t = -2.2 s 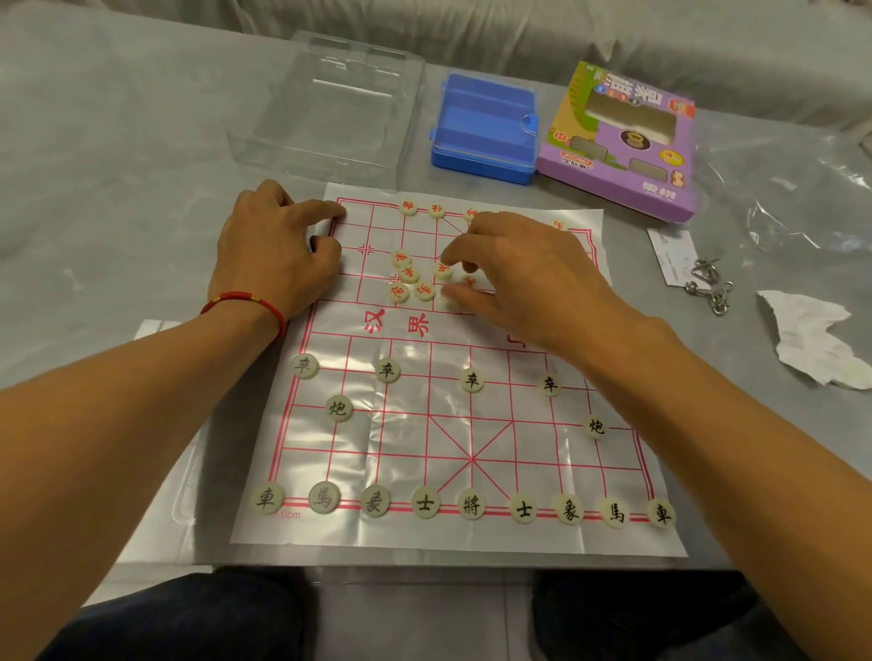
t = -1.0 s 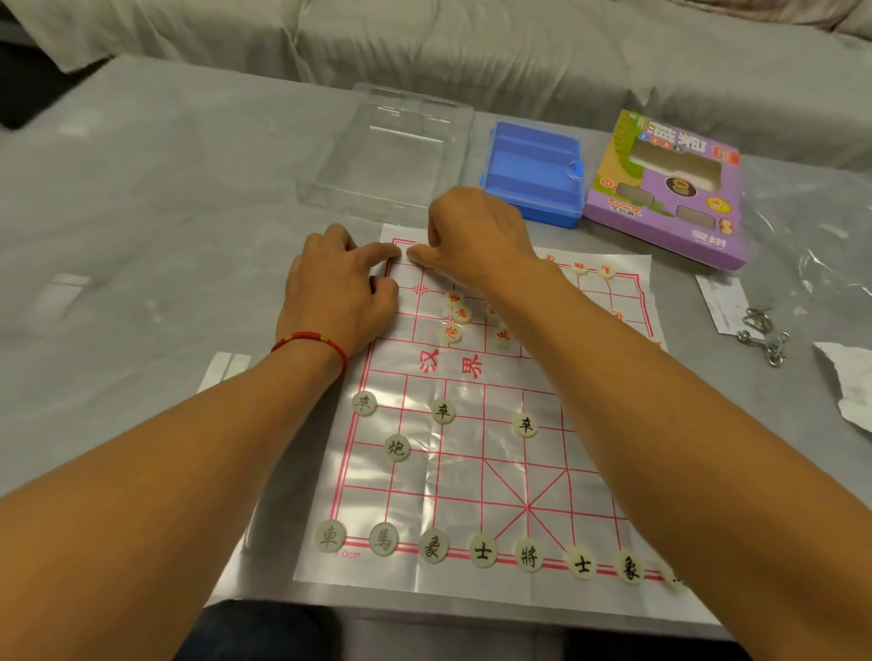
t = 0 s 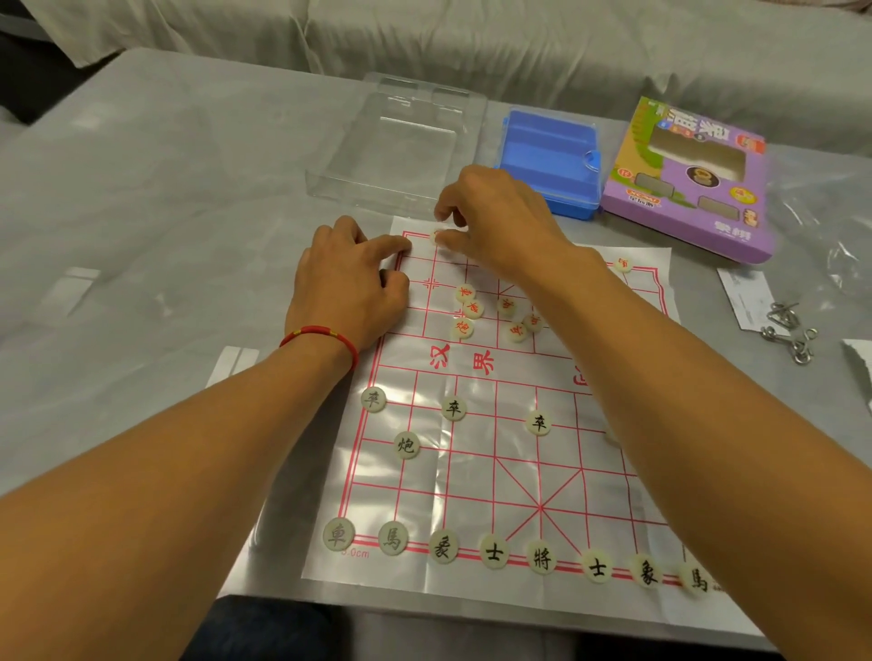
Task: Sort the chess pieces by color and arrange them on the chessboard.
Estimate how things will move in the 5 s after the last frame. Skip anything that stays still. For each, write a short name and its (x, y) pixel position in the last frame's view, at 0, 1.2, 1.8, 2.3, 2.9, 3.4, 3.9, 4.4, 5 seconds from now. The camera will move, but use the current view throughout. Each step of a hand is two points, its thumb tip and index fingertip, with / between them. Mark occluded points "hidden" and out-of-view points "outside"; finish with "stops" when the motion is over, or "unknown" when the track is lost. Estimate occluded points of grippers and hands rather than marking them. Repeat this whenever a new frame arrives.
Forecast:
round chess piece with red character: (466, 293) (407, 230) stops
round chess piece with red character: (473, 309) (473, 309) (473, 309) (473, 309) (473, 309) (473, 309) (468, 308) (631, 258) (654, 268)
right hand: (432, 233)/(438, 207) (395, 227)/(396, 209) (396, 226)/(403, 210) (401, 224)/(401, 210) (409, 219)/(407, 206) (405, 220)/(408, 197) (465, 311)/(455, 289) (623, 264)/(624, 244) (656, 269)/(657, 254)

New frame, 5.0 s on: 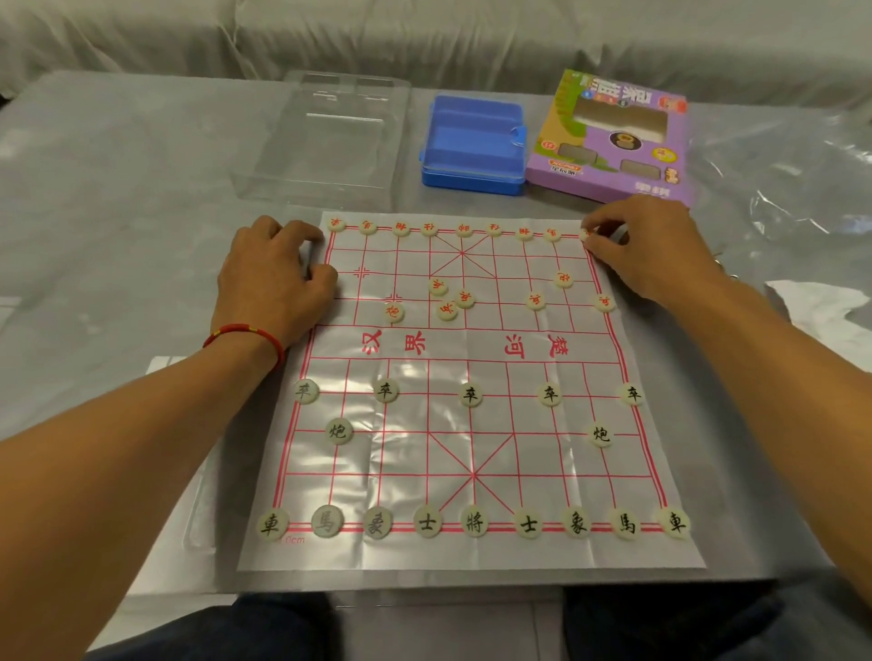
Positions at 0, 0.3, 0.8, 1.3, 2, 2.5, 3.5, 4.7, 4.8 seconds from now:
round chess piece with red character: (437, 286) (437, 286) (437, 286) (437, 286) (437, 286) (434, 279) (391, 295) stops
left hand: (331, 258)/(316, 230) (331, 258)/(316, 230) (330, 258)/(316, 232) (332, 257)/(315, 232) (332, 257)/(315, 229) (328, 254)/(313, 227) (319, 242)/(312, 225) stops
right hand: (584, 234)/(586, 220) (584, 233)/(590, 210) (582, 232)/(586, 216) (493, 231)/(494, 202) (478, 234)/(488, 212) (421, 283)/(415, 262) (401, 271)/(394, 257) (437, 317)/(430, 291) (437, 317)/(429, 292)

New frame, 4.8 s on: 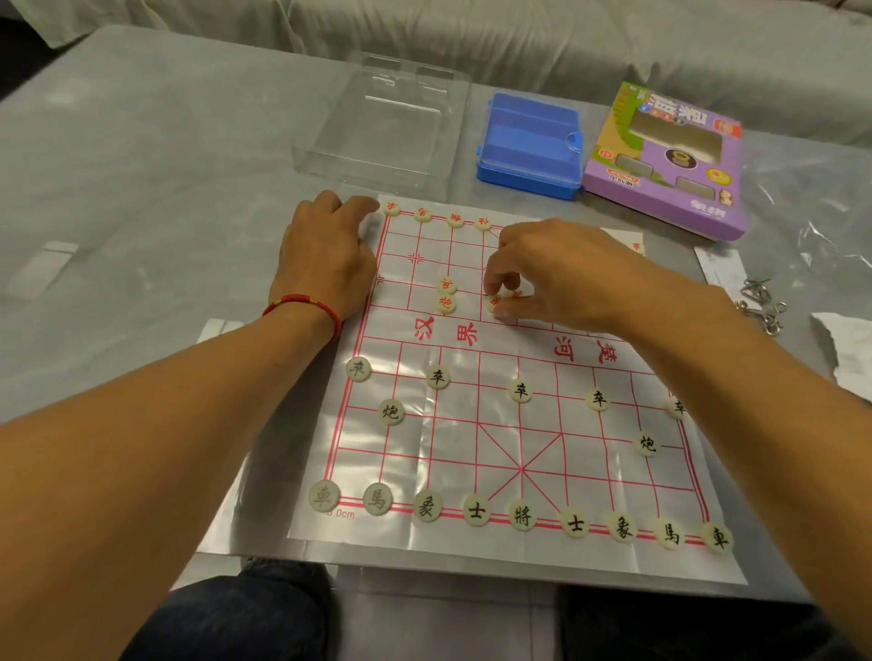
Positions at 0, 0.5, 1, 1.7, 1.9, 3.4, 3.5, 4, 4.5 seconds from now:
round chess piece with red character: (497, 305) (384, 274) stops
round chess piece with red character: (446, 304) hidden hidden (445, 305) (443, 306) (414, 258) stops
left hand: (376, 225)/(369, 198) (352, 228)/(363, 186) (353, 222)/(359, 189) (366, 221)/(359, 198) (367, 221)/(360, 197) (367, 219)/(353, 193) (367, 218)/(354, 195) (360, 206)/(352, 194) (359, 210)/(353, 196)
right hand: (489, 312)/(482, 286) (386, 279)/(367, 257) (378, 279)/(385, 262) (443, 318)/(425, 288) (440, 312)/(427, 288) (412, 260)/(412, 240) (414, 261)/(407, 239) (414, 258)/(414, 238) (444, 278)/(440, 254)

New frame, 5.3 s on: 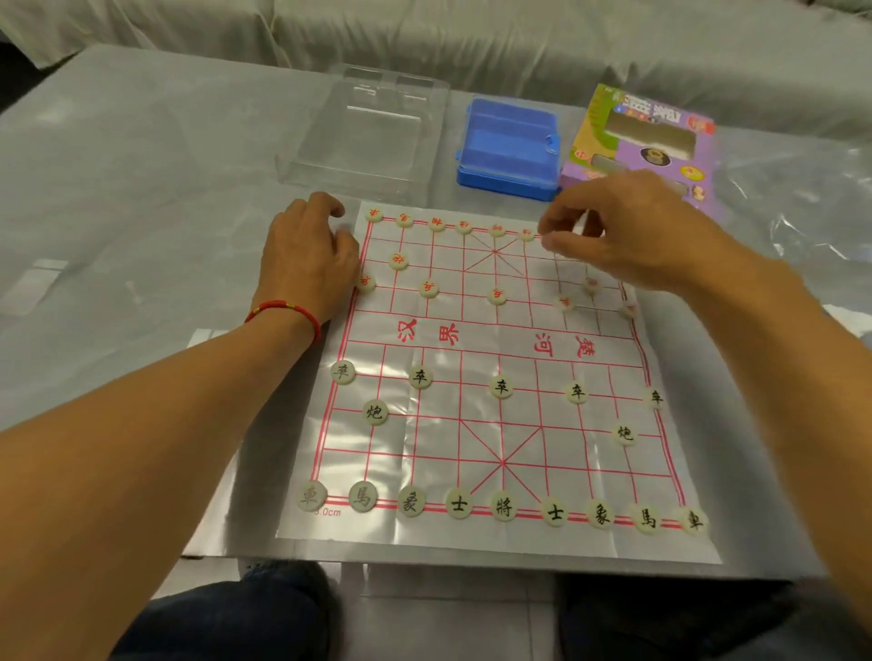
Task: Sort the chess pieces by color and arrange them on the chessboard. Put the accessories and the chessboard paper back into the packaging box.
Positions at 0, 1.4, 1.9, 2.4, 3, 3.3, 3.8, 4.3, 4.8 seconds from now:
blue plastic case with clear lid: (510, 147) (510, 147) (516, 145) (513, 140) (701, 222) (739, 251) (679, 298) (634, 258) (629, 255)
metal wire puzzle rings: (732, 294) (732, 294) (732, 294) hidden hidden hidden hidden hidden (714, 304)
left hand: (346, 221)/(337, 204) (346, 230)/(334, 204) (507, 164)/(496, 140) (554, 165)/(496, 120) (719, 369)/(786, 150) (771, 393)/(790, 180) (605, 174)/(640, 216) (611, 300)/(552, 180) (607, 295)/(546, 170)
right hand: (544, 242)/(539, 230) (577, 246)/(572, 227) (545, 164)/(557, 150) (567, 133)/(553, 137) (737, 280)/(718, 239) (798, 342)/(765, 318) (745, 287)/(716, 274) (752, 258)/(730, 242) (720, 304)/(714, 298)

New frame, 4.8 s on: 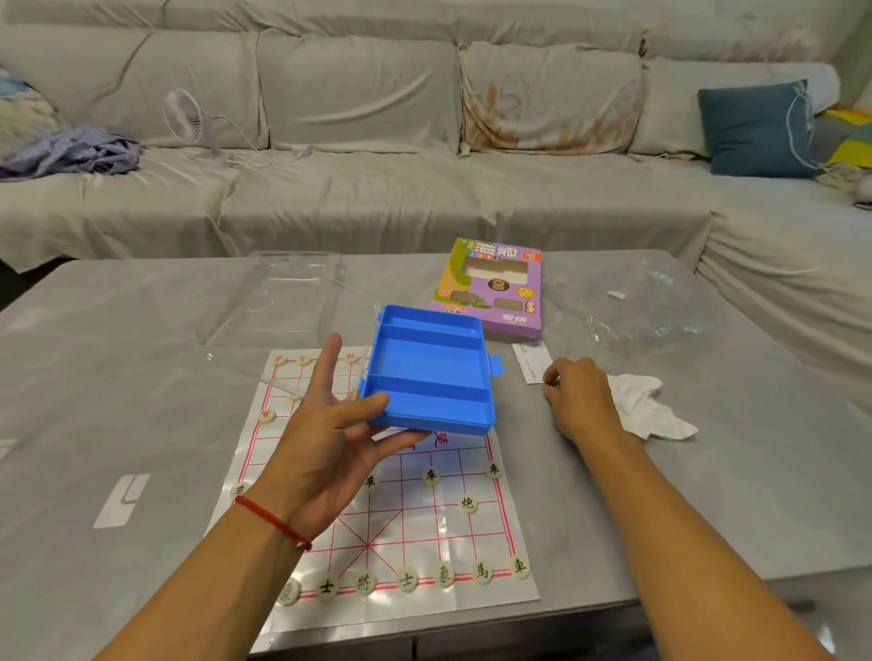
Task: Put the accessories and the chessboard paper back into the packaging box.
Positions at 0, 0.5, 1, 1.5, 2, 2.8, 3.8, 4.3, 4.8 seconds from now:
blue plastic case with clear lid: (431, 369) (443, 390) (452, 407) (429, 400) (423, 401) (431, 399) (404, 385) (381, 402) (303, 366)
metal wire puzzle rings: (552, 386) (548, 359) (460, 392) (441, 385) (435, 385) hidden hidden hidden hidden
small white paper slip: (531, 361) (531, 361) (532, 362) (540, 381) (531, 381) (447, 391) (392, 376) (375, 395) (309, 362)
left hand: (394, 403)/(355, 329) (412, 420)/(376, 341) (418, 443)/(385, 359) (401, 438)/(363, 357) (397, 434)/(357, 355) (394, 440)/(358, 360) (380, 424)/(382, 382) (367, 436)/(362, 390) (295, 398)/(281, 356)
right hand: (552, 385)/(550, 381) (553, 354)/(547, 348) (540, 354)/(537, 344) (532, 397)/(559, 383) (529, 400)/(540, 383) (506, 364)/(495, 375) (462, 347)/(437, 354) (440, 369)/(421, 378) (363, 338)/(348, 355)

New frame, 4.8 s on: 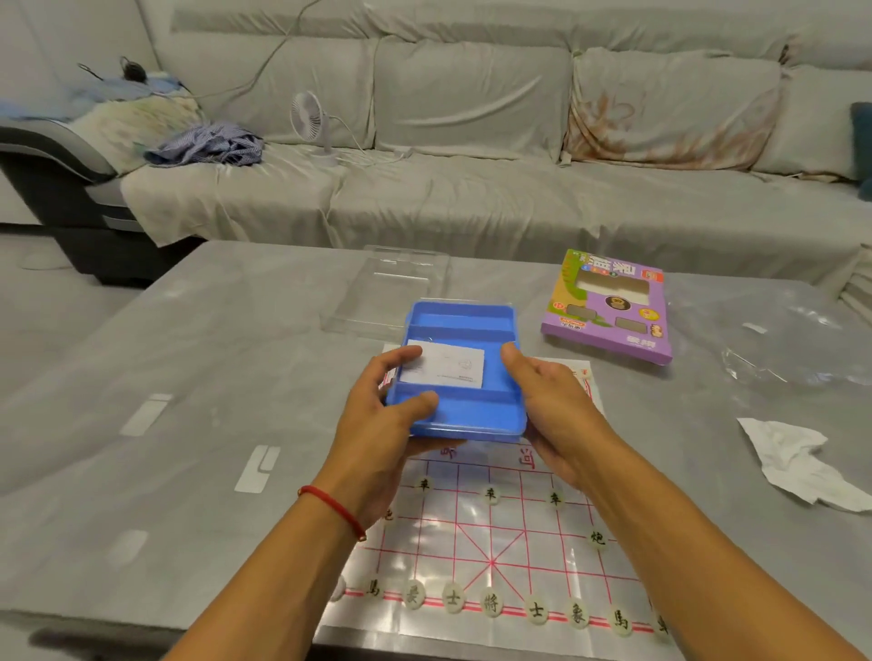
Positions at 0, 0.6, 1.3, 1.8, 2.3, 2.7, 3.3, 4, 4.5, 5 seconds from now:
blue plastic case with clear lid: (459, 369) (452, 310) (497, 311) (493, 273) (424, 477) (424, 506) (485, 465) (619, 405) (791, 358) (795, 335)
metal wire puzzle rings: hidden hidden hidden hidden hidden hidden (448, 505) (579, 429) hidden hidden
small white paper slip: (444, 364) (440, 304) (484, 306) (470, 276) (434, 496) (444, 530) (500, 486) (628, 422) (771, 356) (772, 337)
clear plastic packaging tray: (390, 292) (390, 292) (356, 301) (223, 259) (393, 514) (446, 555) (509, 481) (607, 433) (763, 389) (768, 365)
purple cardboard packaging box: (609, 305) (609, 305) (609, 305) (609, 305) (609, 305) (609, 305) (609, 305) (609, 305) (627, 304) (588, 278)
left hand: (437, 399)/(427, 355) (344, 322)/(324, 316) (300, 311)/(285, 311) (235, 249)/(241, 257) (323, 339)/(350, 349) (353, 391)/(392, 415) (391, 346)/(422, 376) (528, 308)/(515, 327) (582, 350)/(597, 302) (532, 266)/(536, 273)
right hand: (504, 347)/(483, 362) (487, 300)/(477, 308) (535, 302)/(528, 304) (542, 274)/(521, 271) (474, 380)/(487, 407) (468, 397)/(449, 398) (621, 392)/(617, 383) (723, 423)/(704, 413) (842, 386)/(848, 379) (855, 374)/(847, 370)

